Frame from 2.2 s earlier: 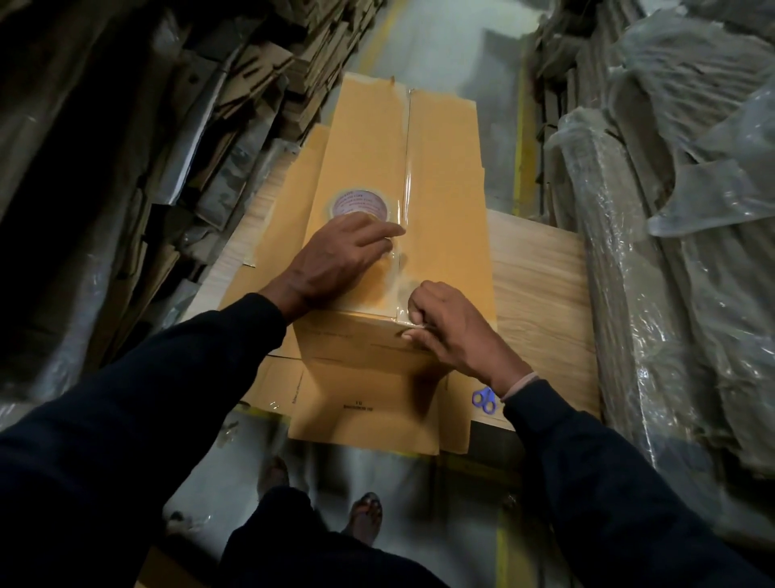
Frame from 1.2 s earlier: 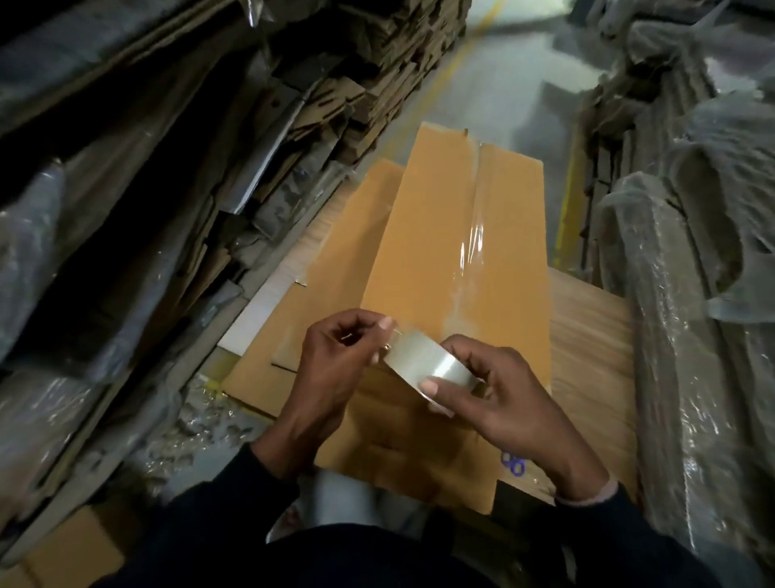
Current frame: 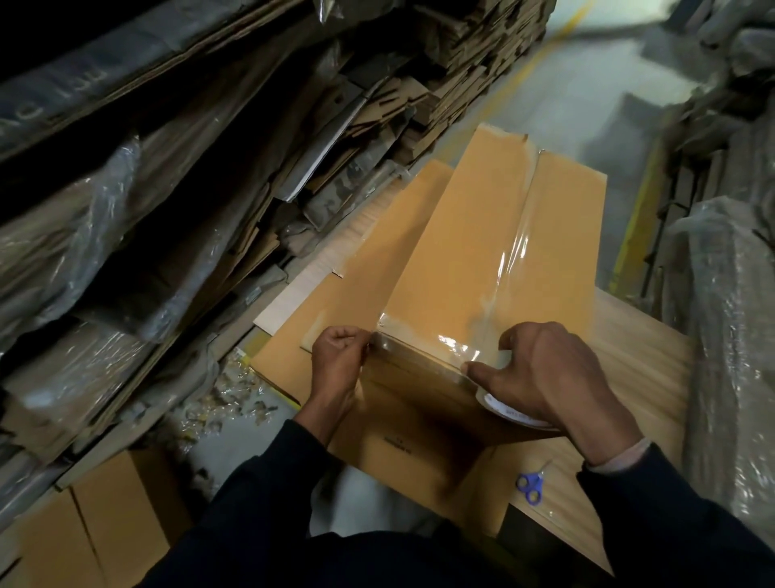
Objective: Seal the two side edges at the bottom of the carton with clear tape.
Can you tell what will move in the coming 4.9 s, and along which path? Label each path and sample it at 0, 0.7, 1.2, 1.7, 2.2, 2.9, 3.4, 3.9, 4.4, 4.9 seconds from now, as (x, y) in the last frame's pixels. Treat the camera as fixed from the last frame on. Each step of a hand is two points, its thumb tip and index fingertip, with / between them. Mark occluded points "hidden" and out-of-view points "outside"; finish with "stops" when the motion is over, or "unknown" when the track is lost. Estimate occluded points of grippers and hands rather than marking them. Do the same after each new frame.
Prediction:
brown cardboard carton: (487, 285) (487, 285) (499, 304) (515, 317) (510, 312) (504, 311) (500, 308) (501, 306) (499, 299) (503, 292)
roll of clear tape: (518, 398) (535, 396) (596, 428) (641, 475) (641, 474) (624, 468) (613, 460) (608, 455) (605, 451) (591, 443)
left hand: (363, 331)/(361, 331) (396, 318)/(383, 323) (391, 317)/(380, 324) (389, 316)/(379, 325) (387, 315)/(376, 325) (385, 318)/(382, 321) (378, 324)/(377, 305) (453, 368)/(450, 329) (481, 375)/(501, 339) (537, 406)/(564, 368)
right hand: (464, 355)/(501, 341) (538, 380)/(537, 396) (582, 411)/(593, 433) (599, 435)/(622, 459) (583, 426)/(634, 457) (578, 424)/(609, 454) (566, 415)/(601, 432) (562, 415)/(596, 441) (562, 417)/(596, 437) (573, 417)/(580, 431)

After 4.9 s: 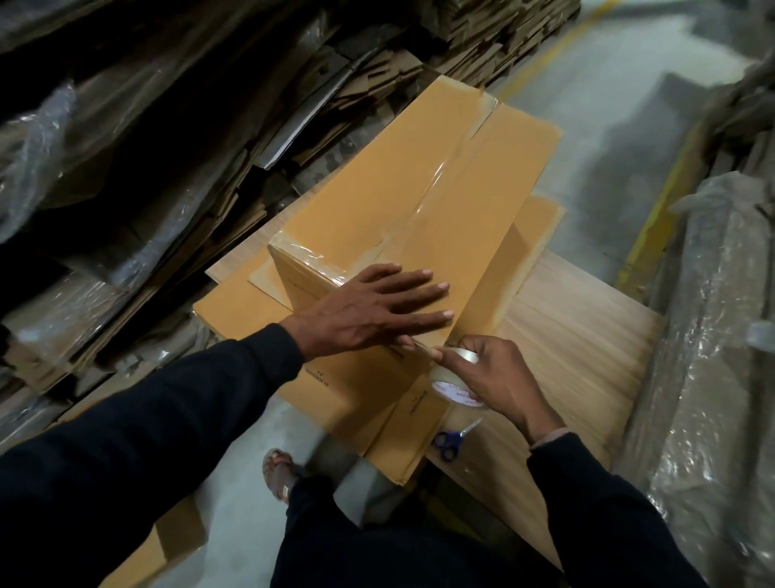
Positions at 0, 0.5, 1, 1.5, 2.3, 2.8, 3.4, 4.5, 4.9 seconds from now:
brown cardboard carton: (409, 236) (403, 229) (378, 231) (372, 239) (394, 241) stops
roll of clear tape: (459, 378) (447, 375) (364, 375) (363, 386) (392, 397) (392, 397) (392, 399) (408, 406) (404, 408)
small blue-handled scissors: (453, 440) (453, 440) (453, 440) (453, 440) (453, 440) (452, 441) (458, 435) (403, 352) (398, 351)
left hand: (411, 340)/(445, 306) (420, 348)/(457, 316) (345, 339)/(390, 315) (345, 338)/(388, 320) (360, 381)/(338, 361) (389, 382)/(382, 362) (386, 384)/(384, 367) (386, 372)/(399, 367) (384, 374)/(396, 373)
right hand: (431, 347)/(461, 372) (424, 343)/(443, 368) (341, 331)/(362, 361) (353, 337)/(377, 381) (414, 375)/(401, 387) (464, 427)/(458, 436) (445, 445)/(460, 444) (409, 365)/(407, 346) (407, 356)/(402, 341)

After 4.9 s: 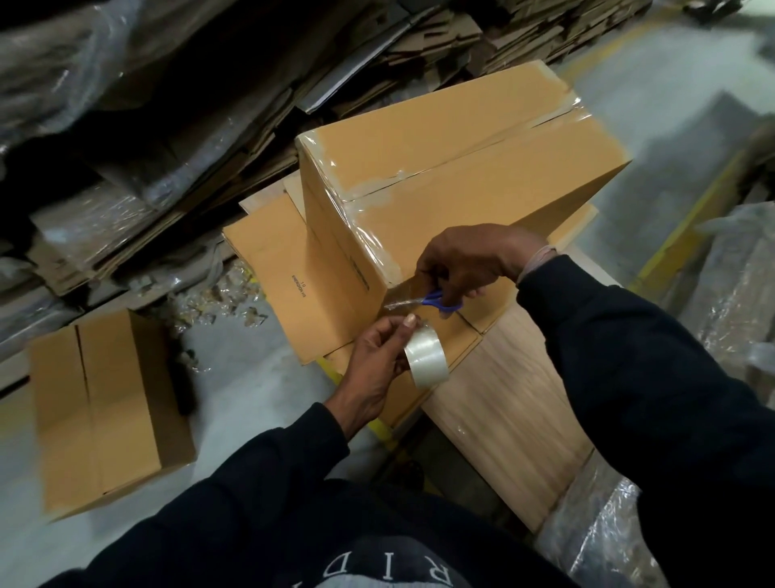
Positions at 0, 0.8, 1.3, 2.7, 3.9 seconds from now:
brown cardboard carton: (442, 196) (442, 196) (442, 196) (436, 196) (362, 214)
roll of clear tape: (425, 355) (396, 317) (416, 205) (416, 210) (373, 213)
small blue-handled scissors: (431, 302) (462, 369) (463, 391) stops
left hand: (412, 321)/(423, 323) (374, 269)/(384, 275) (396, 167)/(402, 169) (391, 172)/(401, 174) (378, 163)/(380, 169)
right hand: (439, 307)/(436, 294) (466, 377)/(471, 369) (455, 301)/(478, 299) (375, 288)/(469, 209) (381, 256)/(430, 236)

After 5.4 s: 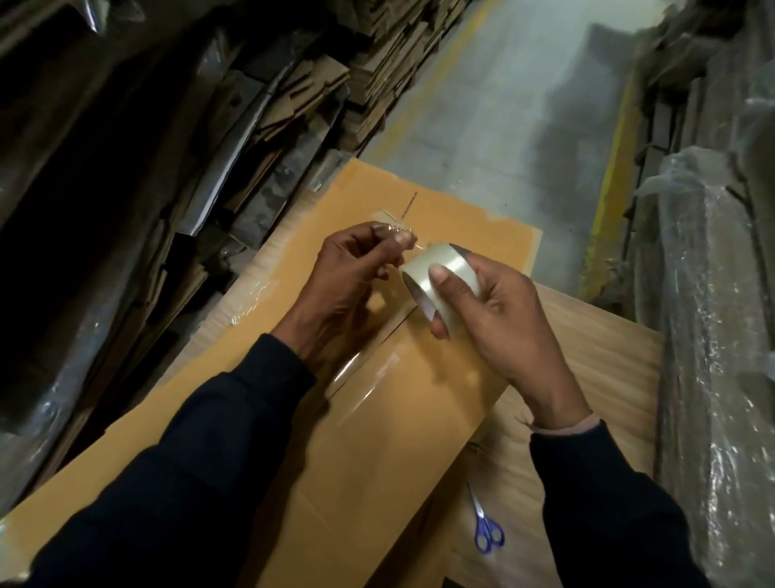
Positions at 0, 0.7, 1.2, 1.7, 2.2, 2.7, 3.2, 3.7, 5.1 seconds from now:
roll of clear tape: (441, 284) (481, 292) (479, 285) (478, 286) (479, 286) (490, 275) (534, 312) (580, 367) (553, 385)
left hand: (407, 241)/(410, 244) (390, 194)/(381, 200) (385, 208)/(381, 217) (379, 206)/(373, 216) (368, 199)/(379, 189) (374, 200)/(376, 216) (391, 204)/(380, 214) (391, 206)/(379, 212) (393, 218)/(392, 221)
right hand: (436, 266)/(429, 290) (440, 240)/(480, 279) (434, 240)/(474, 265) (433, 243)/(473, 268) (438, 246)/(474, 269) (479, 249)/(486, 272) (517, 274)/(534, 304) (509, 308)/(570, 355) (515, 323)/(563, 370)

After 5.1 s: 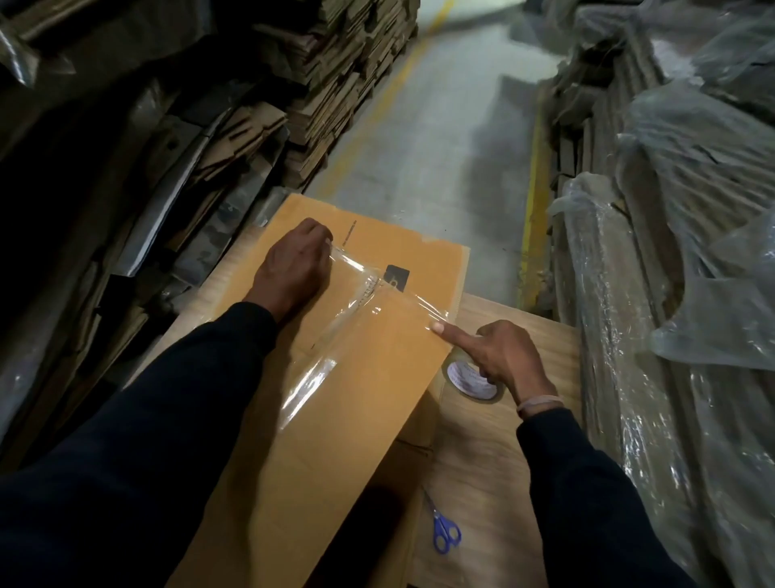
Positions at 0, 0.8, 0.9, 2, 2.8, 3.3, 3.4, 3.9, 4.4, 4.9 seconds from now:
brown cardboard carton: (297, 412) (297, 412) (297, 412) (246, 402) (232, 426) (221, 450) (219, 466) (242, 502) stops
roll of clear tape: (475, 372) (475, 372) (476, 373) (483, 380) (490, 454) (491, 460) (490, 453) (503, 434) stops
left hand: (326, 241)/(326, 244) (355, 248)/(347, 257) (364, 250)/(344, 264) (454, 380)/(448, 343) (446, 422)/(457, 377) (445, 412)/(462, 364) (442, 411)/(459, 343) (504, 456)/(459, 405) (501, 435)/(479, 402) (502, 434)/(474, 399)
right hand: (437, 322)/(483, 359) (437, 322)/(486, 359) (438, 322)/(486, 360) (454, 332)/(487, 367) (465, 382)/(507, 432) (467, 382)/(507, 438) (481, 380)/(504, 433) (516, 411)/(508, 425) (529, 437)/(519, 438) (442, 579)/(452, 533)

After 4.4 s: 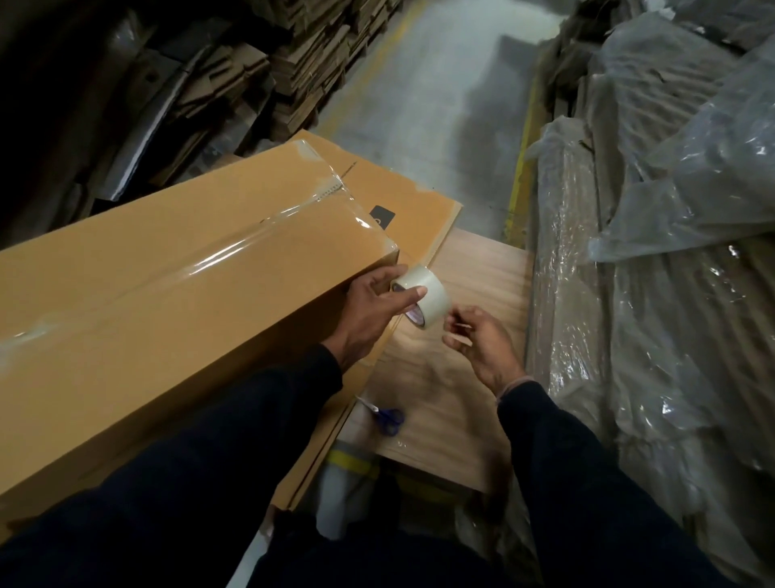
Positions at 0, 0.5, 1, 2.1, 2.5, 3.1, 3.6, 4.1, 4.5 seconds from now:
roll of clear tape: (420, 297) (422, 299) (421, 298) (422, 299) (424, 303) (424, 314) (369, 301) (323, 260) (333, 252)
small blue-handled scissors: (384, 417) (384, 414) (448, 345) (444, 256) (432, 261) (426, 260) (426, 310) (424, 338) (395, 316)
left hand: (421, 293)/(408, 273) (421, 290)/(405, 272) (421, 292)/(410, 271) (416, 277)/(416, 276) (417, 277)/(416, 279) (416, 287)/(416, 291) (356, 275)/(357, 276) (299, 229)/(297, 232) (314, 221)/(313, 227)
right hand: (457, 312)/(448, 312) (381, 439)/(395, 409) (434, 358)/(441, 350) (457, 270)/(447, 259) (446, 268)/(432, 262) (453, 258)/(434, 261) (432, 328)/(438, 321) (437, 345)/(439, 345) (453, 183)/(429, 175)

